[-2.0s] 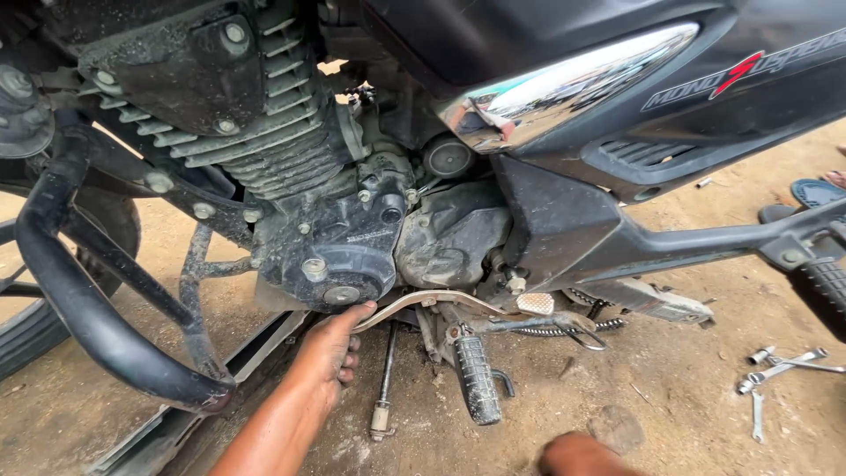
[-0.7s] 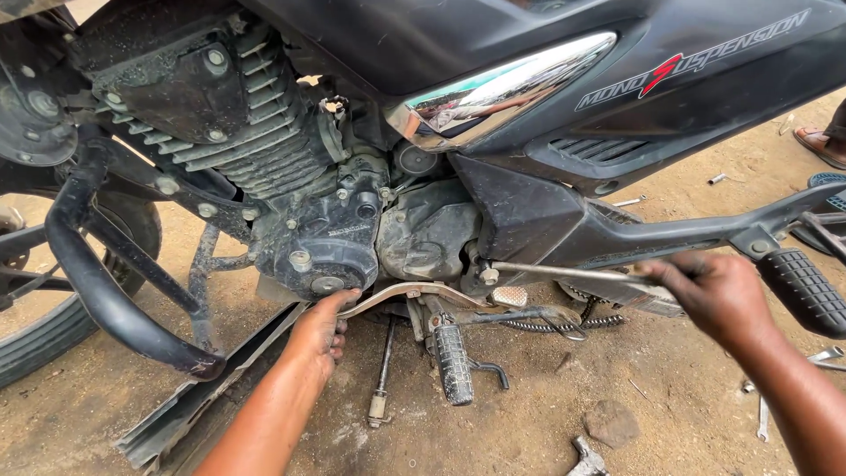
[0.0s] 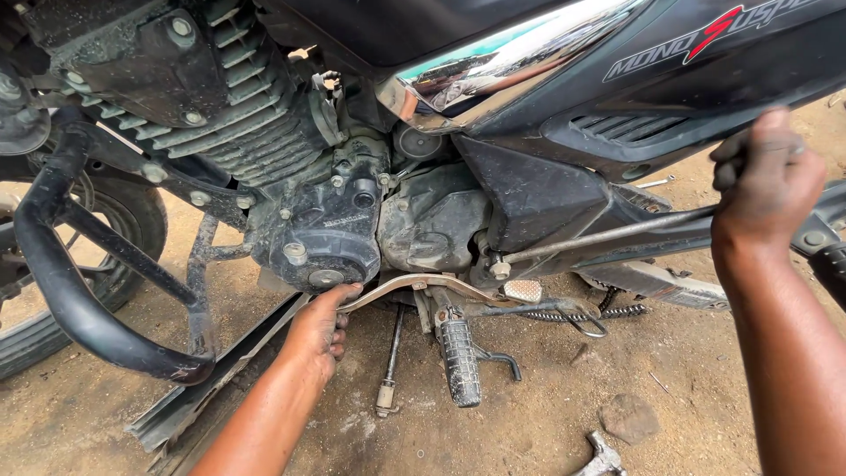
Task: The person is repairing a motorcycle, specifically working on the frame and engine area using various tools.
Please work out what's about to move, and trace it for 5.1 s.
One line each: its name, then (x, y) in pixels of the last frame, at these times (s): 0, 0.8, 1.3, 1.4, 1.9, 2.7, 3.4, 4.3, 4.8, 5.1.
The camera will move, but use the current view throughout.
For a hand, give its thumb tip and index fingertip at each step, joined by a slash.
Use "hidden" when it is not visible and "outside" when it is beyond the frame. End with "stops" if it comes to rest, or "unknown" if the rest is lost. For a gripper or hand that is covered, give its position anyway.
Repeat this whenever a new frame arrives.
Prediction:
long steel rod (axle bolt): (628, 230) (604, 220) (606, 221) (605, 218) (707, 364) (765, 315) (643, 218) (615, 224) (608, 224) (604, 230)
right hand: (778, 123)/(726, 165) (803, 127)/(735, 139) (805, 121)/(739, 148) (816, 115)/(741, 152) (668, 217)/(676, 267) outside outside/(786, 166) (821, 132)/(755, 164) (791, 152)/(737, 174) (794, 150)/(734, 179)

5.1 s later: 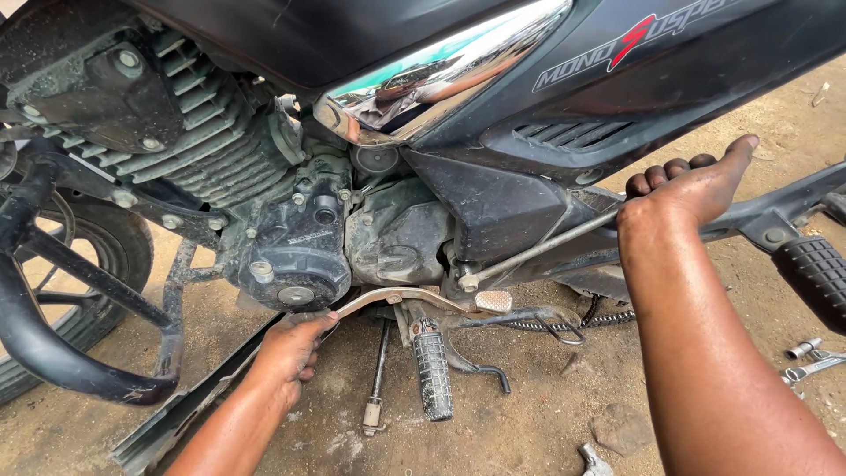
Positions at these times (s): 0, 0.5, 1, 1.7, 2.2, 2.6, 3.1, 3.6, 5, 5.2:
long steel rod (axle bolt): (579, 231) (564, 237) (580, 231) (594, 259) (554, 275) (527, 286) (543, 290) (537, 295) (531, 317) (525, 315)
left hand: (335, 315)/(327, 326) (333, 319)/(323, 331) (339, 319)/(329, 334) (364, 326)/(325, 314) (439, 276)/(439, 282) (443, 264)/(434, 265) (562, 392)/(559, 373) (562, 417)/(550, 401) (541, 391)/(528, 382) (537, 388)/(523, 378)
right hand: (759, 140)/(703, 173) (752, 140)/(681, 160) (772, 156)/(710, 182) (812, 198)/(766, 229) (734, 214)/(694, 236) (591, 279)/(600, 294) (596, 318)/(612, 312) (583, 314)/(597, 311) (574, 343)/(593, 353) (569, 343)/(592, 358)

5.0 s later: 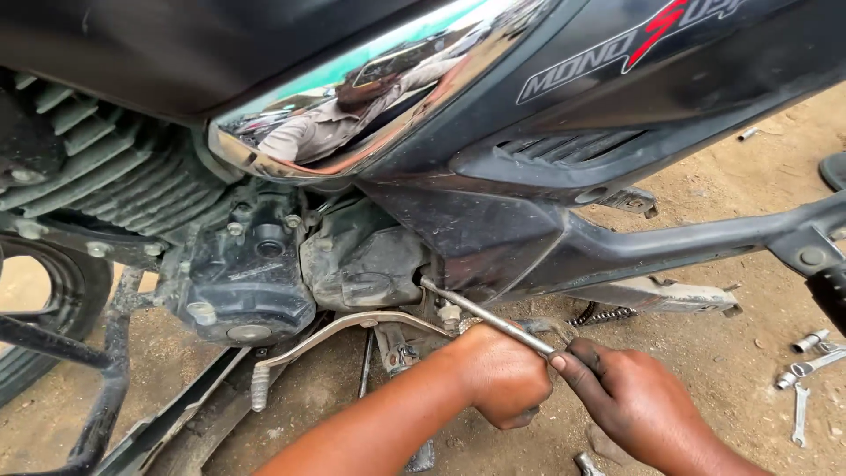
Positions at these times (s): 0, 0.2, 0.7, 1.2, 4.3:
long steel rod (axle bolt): (509, 329) (503, 327) (489, 315) (569, 306) hidden
left hand: (517, 409)/(505, 398) (513, 407)/(499, 394) (493, 393)/(486, 378) (473, 352)/(464, 350) (542, 415)/(538, 403)
right hand: (553, 362)/(574, 371) (549, 362)/(573, 375) (531, 350)/(548, 364) (561, 348)/(567, 354) (607, 398)/(597, 399)

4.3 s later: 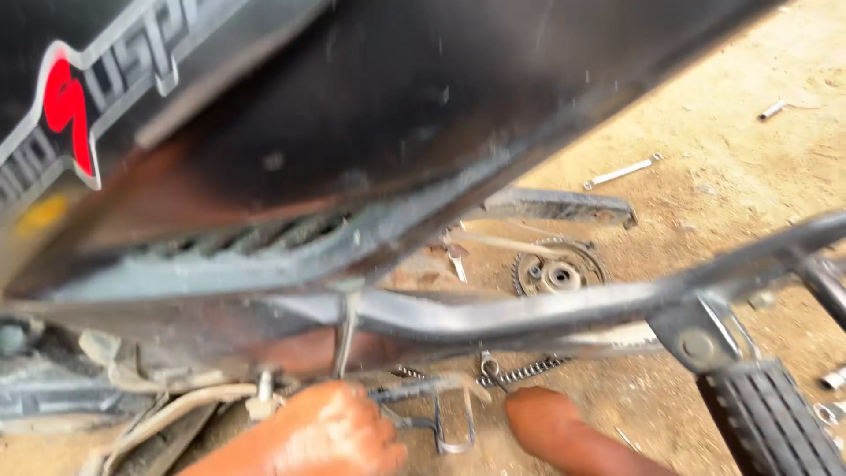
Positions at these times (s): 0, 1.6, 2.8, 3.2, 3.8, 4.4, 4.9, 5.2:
large double-ended ring spanner: (506, 389) outside hidden hidden hidden hidden hidden hidden
left hand: (370, 474)/(361, 463) (411, 346)/(418, 339) unknown
right hand: (521, 417)/(516, 415) outside unknown

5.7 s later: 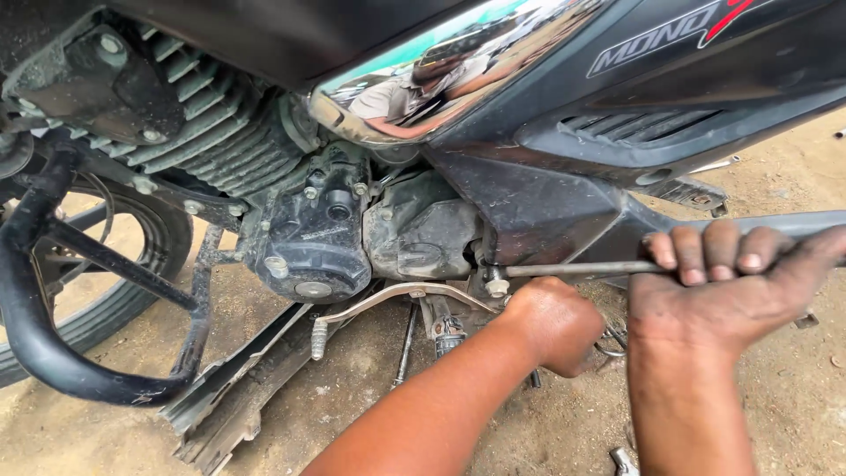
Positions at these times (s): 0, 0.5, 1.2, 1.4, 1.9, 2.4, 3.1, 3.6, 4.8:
long steel rod (axle bolt): (628, 267) (590, 297) (571, 283) (563, 282) (551, 286) (543, 284) stops
left hand: (570, 357)/(571, 343) (552, 353)/(553, 345) (543, 373)/(550, 348) (550, 369)/(562, 352) (585, 334)/(619, 314) (585, 315)/(605, 295) (588, 312)/(589, 304) (588, 312)/(585, 305) (578, 311)/(574, 303)
right hand: (843, 242)/(746, 284) (679, 285)/(640, 294) (639, 273)/(608, 283) (625, 272)/(590, 281) (604, 289)/(581, 286) (622, 317)/(624, 309) (596, 321)/(612, 315) (605, 313)/(617, 322) (595, 329)/(610, 308)

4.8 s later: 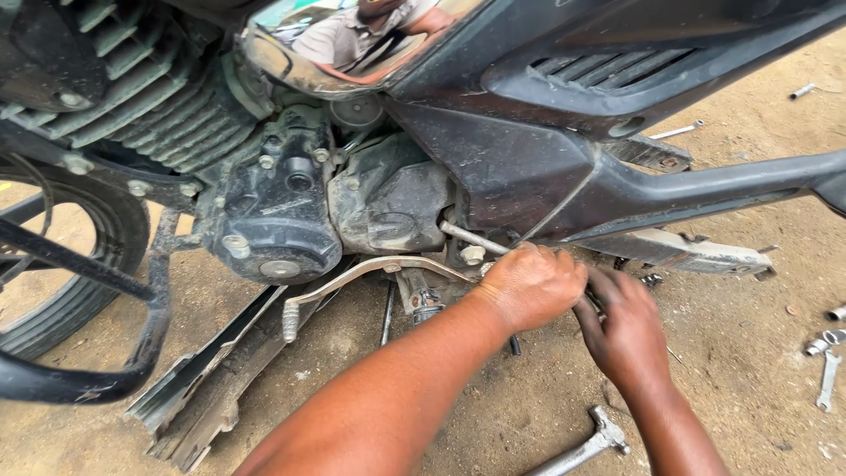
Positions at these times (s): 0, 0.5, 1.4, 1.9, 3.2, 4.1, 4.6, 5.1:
long steel rod (axle bolt): (521, 258) (514, 260) (516, 269) stops
metal claw hammer: (568, 460) (561, 461) (726, 381) (697, 374) (694, 371) (776, 357) (809, 324) (781, 370)
left hand: (560, 284)/(556, 276) (548, 284)/(545, 278) (553, 293)/(553, 288) (561, 296)/(558, 290) (560, 299)/(557, 294) stops
right hand: (578, 300)/(592, 279) (576, 428)/(605, 440) (678, 354)/(679, 310) (663, 370)/(669, 326) (674, 374)/(669, 316) (720, 358)/(721, 310) (754, 309)/(775, 296) (744, 373)/(764, 343)

